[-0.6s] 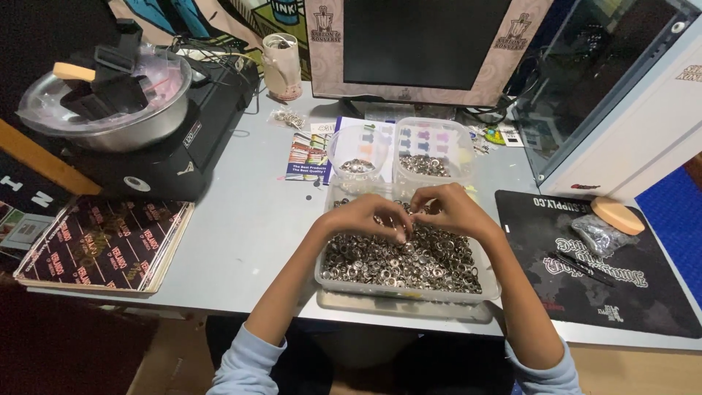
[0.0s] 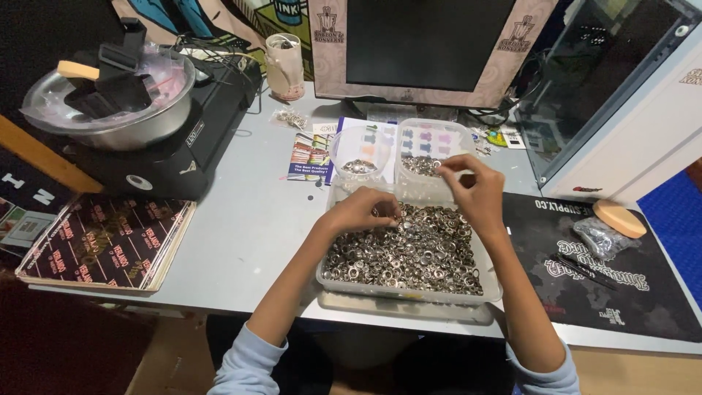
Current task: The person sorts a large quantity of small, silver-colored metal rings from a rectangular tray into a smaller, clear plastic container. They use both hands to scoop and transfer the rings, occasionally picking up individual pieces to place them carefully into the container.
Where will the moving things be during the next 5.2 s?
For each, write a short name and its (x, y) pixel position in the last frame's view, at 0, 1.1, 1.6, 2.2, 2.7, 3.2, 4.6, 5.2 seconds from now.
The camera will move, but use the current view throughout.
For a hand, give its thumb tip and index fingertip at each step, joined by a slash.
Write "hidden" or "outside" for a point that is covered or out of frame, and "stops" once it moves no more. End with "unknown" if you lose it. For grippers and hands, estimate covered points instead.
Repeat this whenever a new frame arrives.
small silver metal ring: (397, 222) (404, 226) (408, 208) (368, 152) hidden hidden hidden hidden
small silver metal ring: hidden hidden hidden hidden (415, 234) (404, 215) stops
left hand: (396, 227)/(398, 218) (401, 231)/(405, 222) (406, 210)/(406, 204) (369, 158)/(365, 153) (395, 182)/(394, 176) (402, 222)/(403, 213) (404, 215)/(406, 204) (406, 215)/(407, 204)
right hand: (435, 171)/(441, 166) (410, 226)/(402, 220) (412, 210)/(413, 199) (409, 235)/(397, 228) (415, 239)/(409, 235) (408, 215)/(406, 213) (409, 215)/(405, 207) (410, 215)/(406, 205)

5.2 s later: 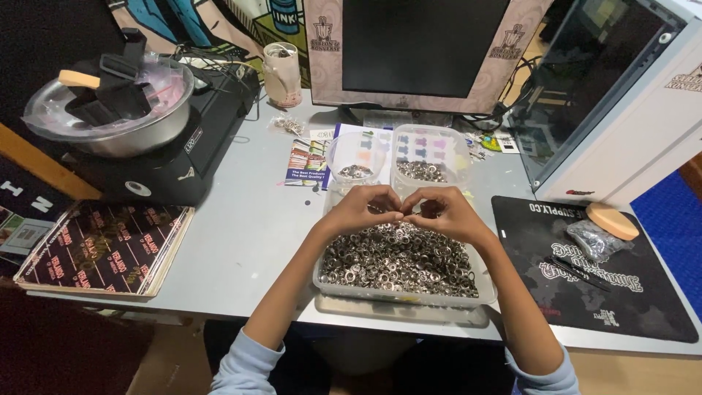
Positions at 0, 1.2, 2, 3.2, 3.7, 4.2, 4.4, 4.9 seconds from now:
left hand: (401, 220)/(402, 209) (375, 173)/(379, 157) (401, 216)/(402, 204) (357, 161)/(353, 153) (360, 168)/(361, 163) (363, 174)/(368, 173) (365, 175)/(369, 174) (389, 191)/(390, 185)
right hand: (405, 219)/(401, 210) (414, 207)/(407, 201) (413, 211)/(406, 205) (369, 287)/(346, 277) (427, 269)/(412, 265) (420, 228)/(410, 218) (402, 247)/(390, 242) (392, 240)/(383, 234)

